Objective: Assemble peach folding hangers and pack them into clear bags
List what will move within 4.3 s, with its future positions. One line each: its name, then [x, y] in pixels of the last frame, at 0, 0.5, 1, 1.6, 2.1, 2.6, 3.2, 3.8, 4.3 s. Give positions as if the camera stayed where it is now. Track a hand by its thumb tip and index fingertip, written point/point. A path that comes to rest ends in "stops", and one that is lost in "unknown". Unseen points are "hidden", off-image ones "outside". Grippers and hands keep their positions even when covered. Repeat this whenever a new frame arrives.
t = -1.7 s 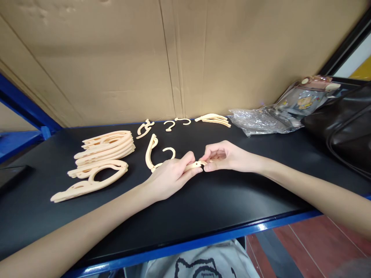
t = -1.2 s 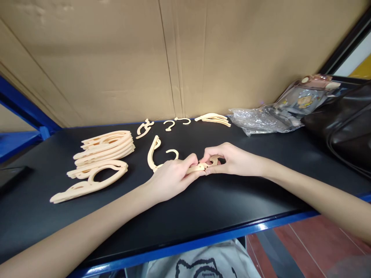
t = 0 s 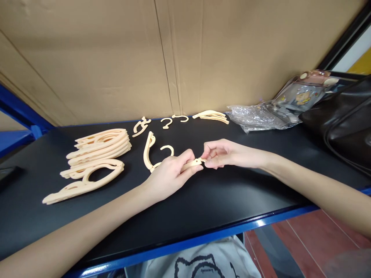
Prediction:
peach folding hanger: [159, 164] [159, 165] [161, 165] [161, 165] [184, 158] [181, 154] [182, 155] [196, 157] [198, 169]
left hand: [200, 165]/[187, 170] [200, 167]/[188, 171] [200, 167]/[189, 171] [199, 169]/[188, 170] [191, 165]/[191, 161] [175, 154]/[181, 150] [176, 155]/[166, 139] [187, 162]/[191, 150] [198, 185]/[200, 151]
right hand: [205, 167]/[208, 164] [205, 172]/[209, 166] [204, 173]/[209, 167] [205, 167]/[207, 166] [224, 145]/[221, 151] [214, 153]/[221, 148] [222, 143]/[211, 146] [205, 159]/[202, 150] [210, 182]/[191, 152]

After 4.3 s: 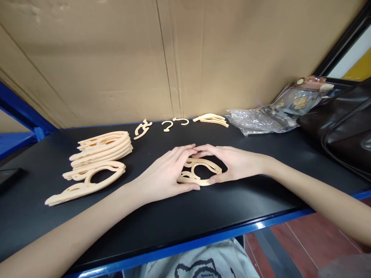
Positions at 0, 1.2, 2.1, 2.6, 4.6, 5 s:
peach folding hanger: [198, 171] [191, 175] [141, 178] [94, 180] [52, 185] [52, 185]
left hand: [198, 188]/[200, 154] [197, 183]/[196, 159] [143, 185]/[156, 159] [94, 187]/[108, 163] unknown
right hand: [211, 184]/[191, 155] [200, 197]/[188, 177] [206, 161]/[201, 156] [204, 166]/[199, 163] [203, 172]/[196, 169] [203, 172]/[197, 168]

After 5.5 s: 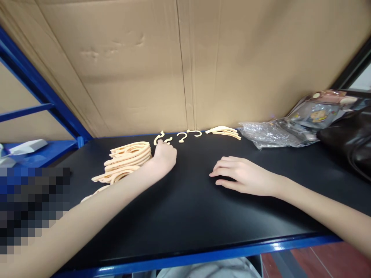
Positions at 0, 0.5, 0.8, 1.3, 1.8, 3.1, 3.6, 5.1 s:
peach notched hanger end piece: [168, 141] [197, 173] [209, 198] stops
peach notched hanger end piece: [158, 137] [158, 137] [165, 144] [178, 158] [197, 201] stops
peach hanger hook: [183, 136] [183, 136] [183, 136] [183, 136] [183, 136] [200, 170] [200, 167] [197, 179]
left hand: [171, 156]/[168, 158] [198, 191]/[200, 182] [166, 142]/[162, 144] [178, 180]/[175, 182] [185, 153]/[184, 145] [196, 179]/[201, 171] [202, 169]/[205, 167] [185, 161]/[187, 160]
right hand: [217, 183]/[211, 179] [217, 184]/[211, 179] [217, 183]/[211, 179] [217, 183]/[211, 179] [217, 183]/[211, 179] [229, 140]/[230, 128] [223, 136]/[221, 131] [207, 173]/[206, 173]

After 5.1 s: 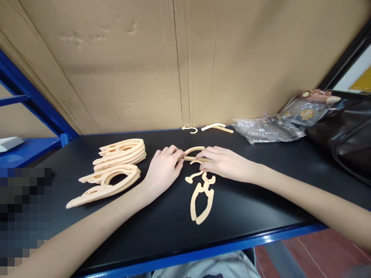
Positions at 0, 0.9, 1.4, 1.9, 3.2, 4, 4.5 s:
peach hanger hook: [194, 176] [201, 160] [192, 145] [199, 140] [201, 148] [206, 155] [206, 156]
peach curved hanger arm: [196, 159] [204, 159] [196, 161] [199, 159] [191, 152] [181, 162] [181, 163]
left hand: [181, 158]/[184, 158] [197, 167]/[194, 170] [185, 156]/[185, 157] [192, 164]/[193, 154] [175, 142]/[172, 148] [198, 167]/[197, 166] [198, 167]/[196, 168]
right hand: [204, 170]/[203, 170] [208, 156]/[202, 154] [207, 168]/[194, 157] [209, 156]/[199, 148] [205, 149]/[213, 154] [198, 160]/[207, 164] [198, 161]/[207, 164]

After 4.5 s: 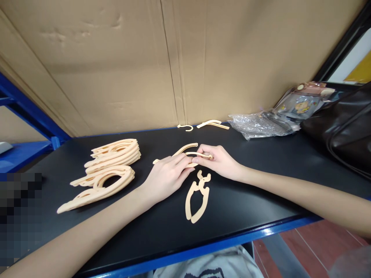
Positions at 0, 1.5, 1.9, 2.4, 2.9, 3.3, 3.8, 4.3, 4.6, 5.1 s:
peach hanger hook: [200, 154] [211, 136] [211, 139] [205, 141] [203, 142] [201, 147] [199, 151] stops
peach curved hanger arm: [175, 162] [180, 163] [177, 164] [177, 166] [177, 166] [174, 168] [175, 169] [175, 169] [176, 169] [177, 172]
left hand: [192, 166]/[191, 166] [184, 164]/[179, 171] [186, 161]/[183, 162] [185, 168]/[185, 167] [189, 165]/[183, 167] [191, 168]/[184, 171] [192, 171]/[185, 173] [192, 172]/[186, 174] [193, 172]/[186, 175] [196, 177]/[189, 178]
right hand: [192, 159]/[202, 162] [201, 153]/[214, 146] [207, 153]/[212, 148] [202, 144]/[200, 149] [201, 142]/[204, 148] [197, 149]/[198, 149] [197, 154]/[199, 156] stops

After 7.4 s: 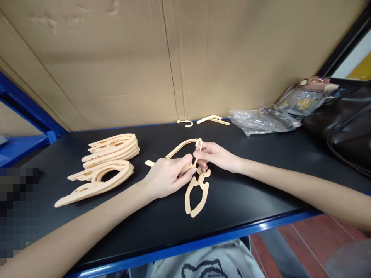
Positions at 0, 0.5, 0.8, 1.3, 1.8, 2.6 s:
left hand: [193, 169]/[183, 174] [194, 169]/[181, 174] [193, 172]/[183, 177] [193, 174]/[186, 178] [193, 173]/[190, 174] [197, 170]/[186, 174]
right hand: [192, 153]/[199, 157] [194, 164]/[198, 161] [194, 167]/[199, 164] [194, 170]/[199, 165] [194, 170]/[202, 164] [198, 160]/[207, 163]

